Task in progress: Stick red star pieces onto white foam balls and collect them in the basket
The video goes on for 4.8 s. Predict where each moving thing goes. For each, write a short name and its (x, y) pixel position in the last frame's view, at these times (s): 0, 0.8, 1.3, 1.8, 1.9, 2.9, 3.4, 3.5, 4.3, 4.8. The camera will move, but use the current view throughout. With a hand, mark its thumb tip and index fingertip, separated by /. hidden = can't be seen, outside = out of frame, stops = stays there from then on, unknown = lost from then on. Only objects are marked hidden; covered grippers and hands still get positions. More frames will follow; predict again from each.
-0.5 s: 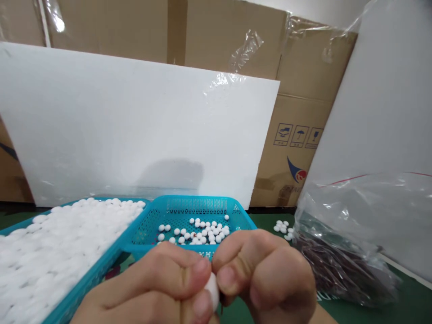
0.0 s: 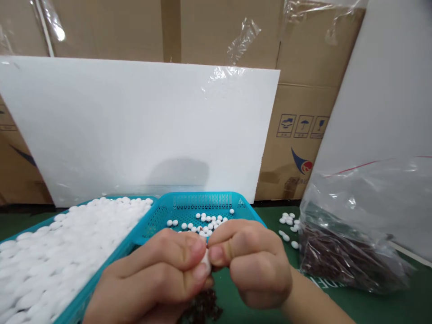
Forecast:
white foam ball with red star piece: (205, 263) (191, 255) (191, 276) (184, 269) (180, 254) (201, 207) (205, 208) (207, 207) hidden hidden
left hand: (203, 269)/(230, 281) (194, 282)/(189, 254) (195, 288)/(183, 266) unknown

